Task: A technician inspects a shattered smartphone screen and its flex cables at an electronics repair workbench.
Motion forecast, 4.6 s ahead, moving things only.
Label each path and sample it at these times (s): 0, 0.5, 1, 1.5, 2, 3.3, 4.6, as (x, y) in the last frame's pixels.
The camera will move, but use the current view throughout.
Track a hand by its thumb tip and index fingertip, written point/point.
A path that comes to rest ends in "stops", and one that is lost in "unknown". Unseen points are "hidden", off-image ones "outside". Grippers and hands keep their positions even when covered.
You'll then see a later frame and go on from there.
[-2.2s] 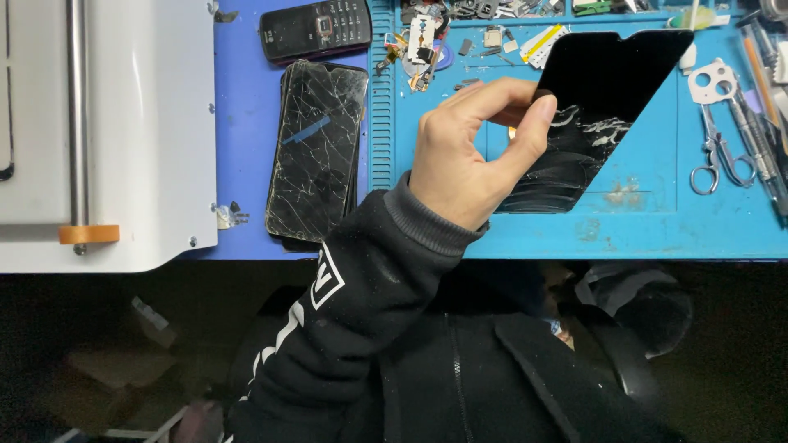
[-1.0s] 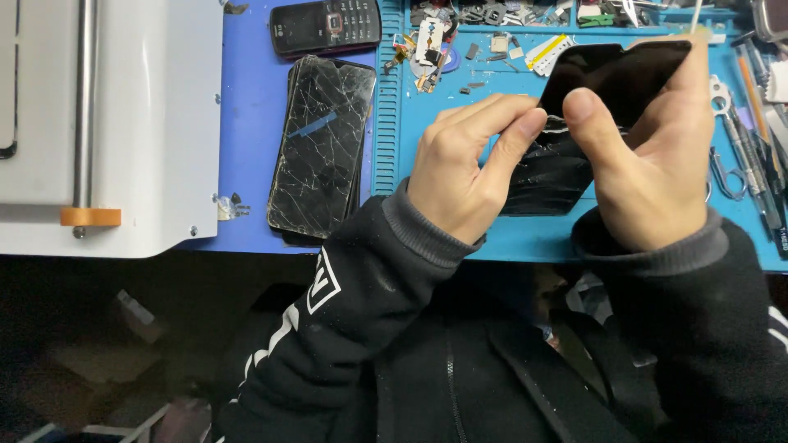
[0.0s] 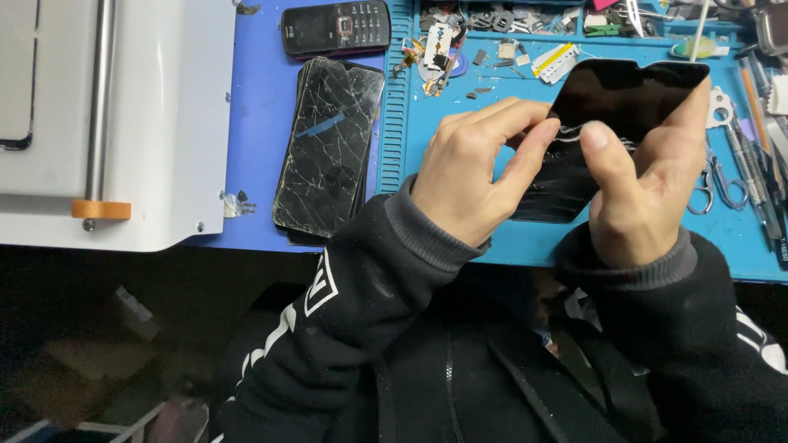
left hand: (551, 133)/(554, 118) (548, 108)/(557, 99) (543, 135)/(560, 91) (548, 120)/(557, 87) (546, 118)/(552, 95) (558, 133)/(560, 90) (543, 143)/(561, 98)
right hand: (587, 129)/(637, 67) (551, 126)/(633, 70) (556, 110)/(634, 62) (576, 123)/(633, 67) (553, 133)/(636, 57) (557, 124)/(636, 78) (558, 124)/(637, 79)

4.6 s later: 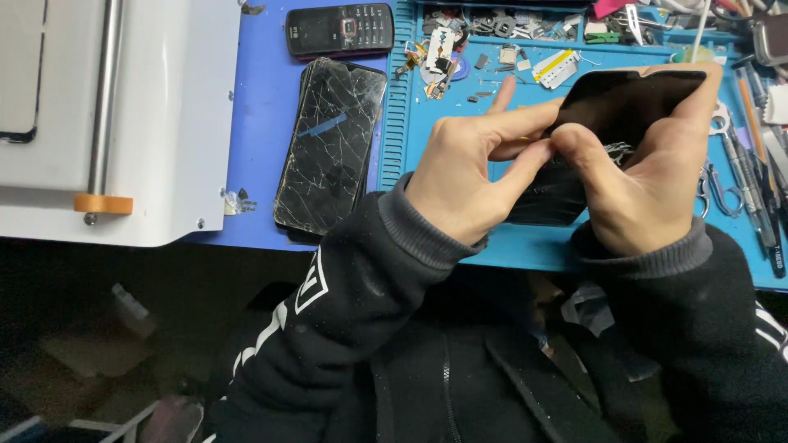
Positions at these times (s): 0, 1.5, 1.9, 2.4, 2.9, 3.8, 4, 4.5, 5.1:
left hand: (543, 149)/(561, 106) (542, 168)/(556, 97) (551, 135)/(550, 93) (571, 145)/(571, 100) (558, 144)/(555, 102) (563, 158)/(559, 102) (572, 128)/(563, 116) (562, 168)/(568, 110) (574, 143)/(576, 106)
right hand: (557, 131)/(634, 89) (564, 123)/(638, 58) (564, 142)/(631, 70) (564, 136)/(630, 74) (579, 117)/(633, 41) (582, 126)/(627, 74) (578, 138)/(626, 63) (582, 120)/(628, 59) (611, 123)/(640, 55)

